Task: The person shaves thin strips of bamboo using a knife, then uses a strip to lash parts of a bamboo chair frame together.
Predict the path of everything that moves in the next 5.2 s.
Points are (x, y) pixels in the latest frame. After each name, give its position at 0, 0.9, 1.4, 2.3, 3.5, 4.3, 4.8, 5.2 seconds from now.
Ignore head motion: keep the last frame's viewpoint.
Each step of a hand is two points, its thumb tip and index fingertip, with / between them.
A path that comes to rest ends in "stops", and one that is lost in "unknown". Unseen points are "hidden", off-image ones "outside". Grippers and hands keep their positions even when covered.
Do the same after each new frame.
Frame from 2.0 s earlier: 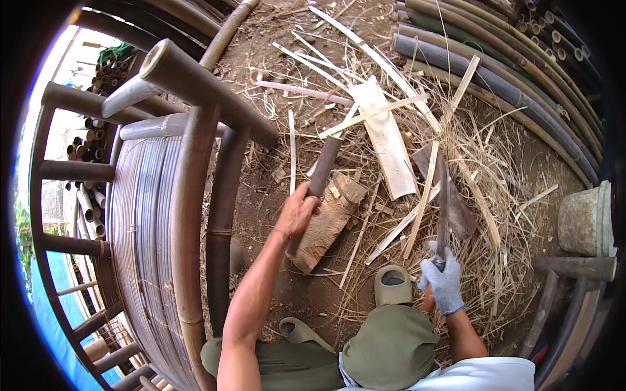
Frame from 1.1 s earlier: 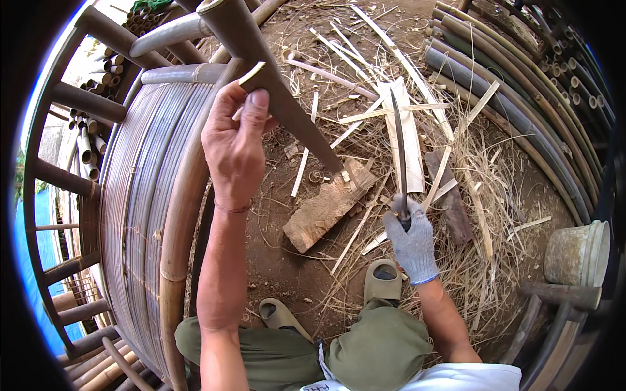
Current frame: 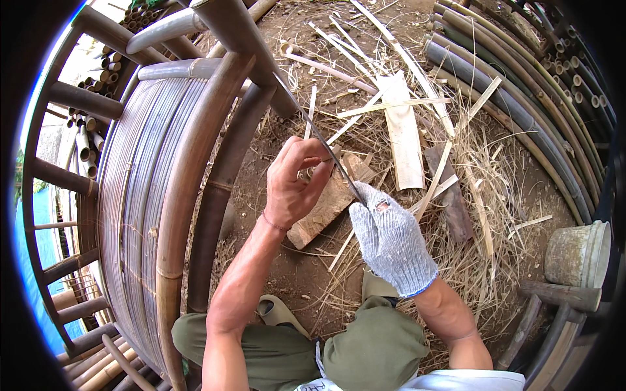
large knife with wooden handle: (333, 156) (397, 141) (334, 189) (357, 168) (356, 190) (337, 180) (310, 220) (400, 168)
flat bamboo slat: (315, 168) (326, 153) (300, 194) (310, 220) (319, 277) (317, 244) (315, 230) (346, 238)
narrow pale split bamboo strip: hidden (395, 122) (403, 139) stops
left hand: (327, 163)/(327, 148) (394, 94)/(358, 52) (294, 241)/(296, 233) (299, 268)/(306, 251) (328, 249)/(312, 229) (310, 293)/(309, 274) (309, 266)/(311, 246) (324, 291)/(328, 273)
right hand: (355, 210)/(359, 188) (407, 157)/(413, 157) (353, 217)/(363, 194) (370, 201)/(379, 197) (337, 195)/(333, 206) (347, 201)/(370, 199) (331, 246)/(351, 233) (391, 178)/(368, 186)

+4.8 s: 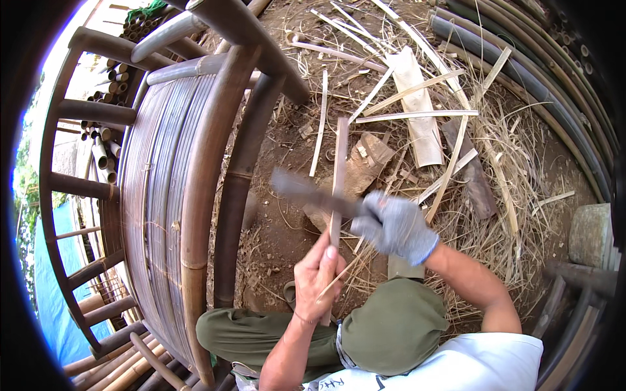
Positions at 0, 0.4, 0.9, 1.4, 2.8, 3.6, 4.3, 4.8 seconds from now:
large knife with wooden handle: (331, 201) (417, 142) (391, 161) (433, 168) (377, 148) (397, 150) (372, 164) (328, 188)
flat bamboo slat: (336, 210) (367, 217) (368, 213) (342, 169) (348, 168) (374, 104) (354, 148) (339, 181)
left hand: (331, 247)/(334, 227) (349, 273)/(353, 255) (371, 201)/(366, 178) (336, 171)/(326, 150) (347, 172)/(332, 152) (405, 73)/(398, 78) (396, 169)/(399, 173) (293, 205)/(306, 231)
right hand: (353, 226)/(373, 212) (409, 153)/(387, 163) (371, 206)/(366, 190) (441, 213)/(437, 200) (419, 223)/(416, 206) (410, 180)/(420, 187) (385, 206)/(392, 202) (360, 211)/(368, 208)

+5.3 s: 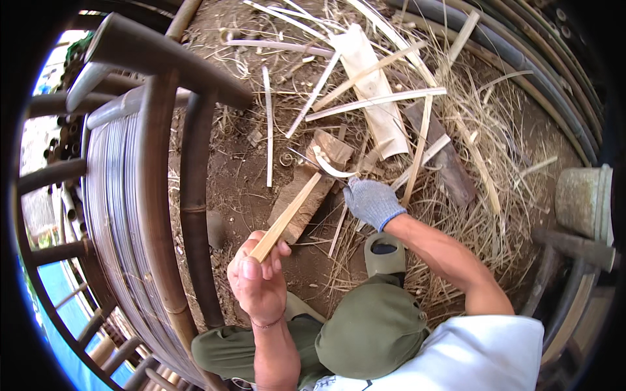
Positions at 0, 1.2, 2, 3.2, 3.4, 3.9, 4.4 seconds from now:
large knife with wooden handle: (323, 169) (291, 229) (347, 121) (369, 108) (317, 187) (288, 171) (334, 124)
flat bamboo slat: (286, 217) (297, 220) (323, 255) (302, 260) (235, 278) (303, 239) (316, 250)
left hand: (240, 261)/(265, 276) (303, 271)/(307, 262) (319, 307)/(325, 290) (308, 306)/(312, 296) (267, 260)/(257, 250) (309, 286)/(313, 271) (312, 313)/(314, 295)
right hand: (345, 190)/(356, 190) (319, 244)/(340, 224) (361, 152)/(377, 165) (377, 142)/(391, 158) (330, 236)/(341, 245) (313, 213)/(333, 206) (355, 153)/(376, 167)

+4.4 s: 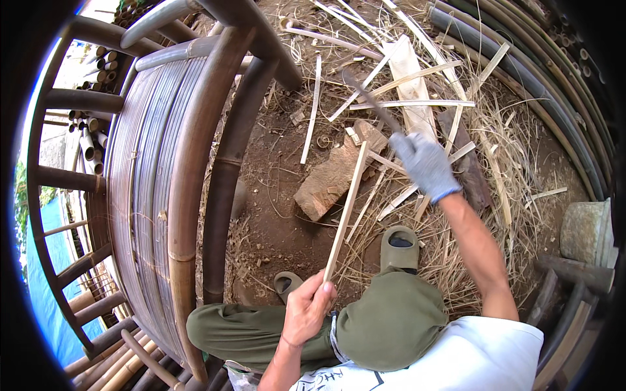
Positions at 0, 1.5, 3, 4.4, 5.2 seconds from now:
large knife with wooden handle: (379, 110) (459, 157) (389, 113) (401, 133) (378, 140)
flat bamboo slat: (344, 220) (293, 138) (358, 163) (83, 125) (315, 144)
left hand: (330, 283)/(333, 267) (300, 162)/(304, 160) (349, 179)/(350, 170) (94, 152)/(97, 145) (303, 141)/(298, 138)
right hand: (395, 137)/(408, 157) (444, 186)/(446, 180) (388, 152)/(400, 147) (390, 155)/(396, 160) (380, 173)/(390, 167)

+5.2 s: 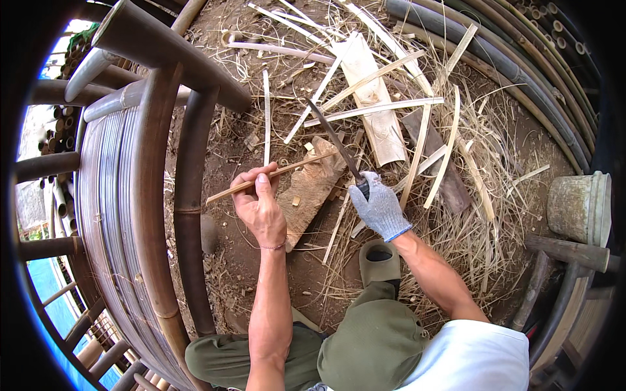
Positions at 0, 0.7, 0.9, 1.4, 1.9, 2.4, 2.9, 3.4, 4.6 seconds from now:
large knife with wooden handle: (342, 152) (334, 134) (359, 137) (424, 134) (521, 140) (515, 119) (103, 186) (83, 263) (100, 267)
flat bamboo slat: (272, 176) (218, 186) (103, 15) (65, 278) (70, 277) (72, 276) (69, 266) (75, 280) (70, 285)
left hand: (258, 175)/(253, 172) (232, 168)/(225, 158) (83, 66)/(81, 60) (62, 255)/(63, 257) (65, 253)/(66, 255) (65, 250)/(66, 251) (68, 248)/(68, 249) (72, 256)/(70, 255) (58, 257)/(59, 256)
right hand: (350, 188)/(360, 178) (349, 176)/(358, 160) (369, 174)/(379, 160) (481, 171)/(488, 164) (494, 172)/(494, 170) (493, 159)/(488, 150) (220, 259)/(233, 202) (89, 278)/(78, 250) (115, 285)/(108, 254)

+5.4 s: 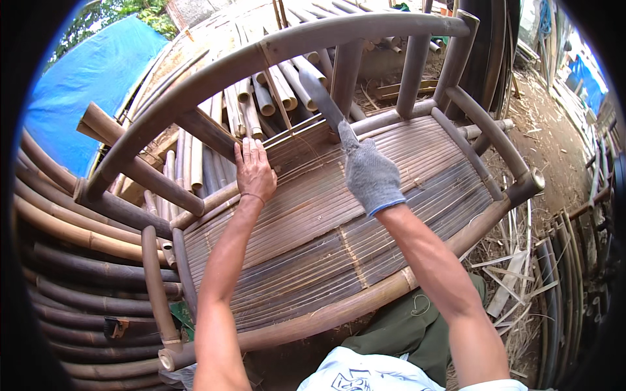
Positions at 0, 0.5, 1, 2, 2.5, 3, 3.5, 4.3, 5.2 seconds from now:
large knife with wooden handle: (335, 117) (289, 166) (295, 172) (422, 171) (397, 162) (358, 150) stops
thin reddish-brown lashing strip: hidden hidden hidden (315, 155) (316, 98) (294, 117) (291, 115) (328, 158) (318, 128)
left hand: (275, 167)/(257, 138) (283, 212)/(267, 195) (283, 194)/(272, 174) (342, 190)/(337, 192) (269, 111)/(275, 109) (290, 115)/(290, 105) (288, 129)/(289, 129) (281, 107)/(291, 109) (293, 132)/(297, 125)
right hand: (357, 165)/(353, 155) (328, 201)/(323, 175) (332, 197)/(336, 192) (414, 200)/(430, 168) (362, 88)/(368, 91) (294, 108)/(298, 105) (313, 132)/(306, 124) (414, 251)/(419, 246) (399, 97)/(388, 103)

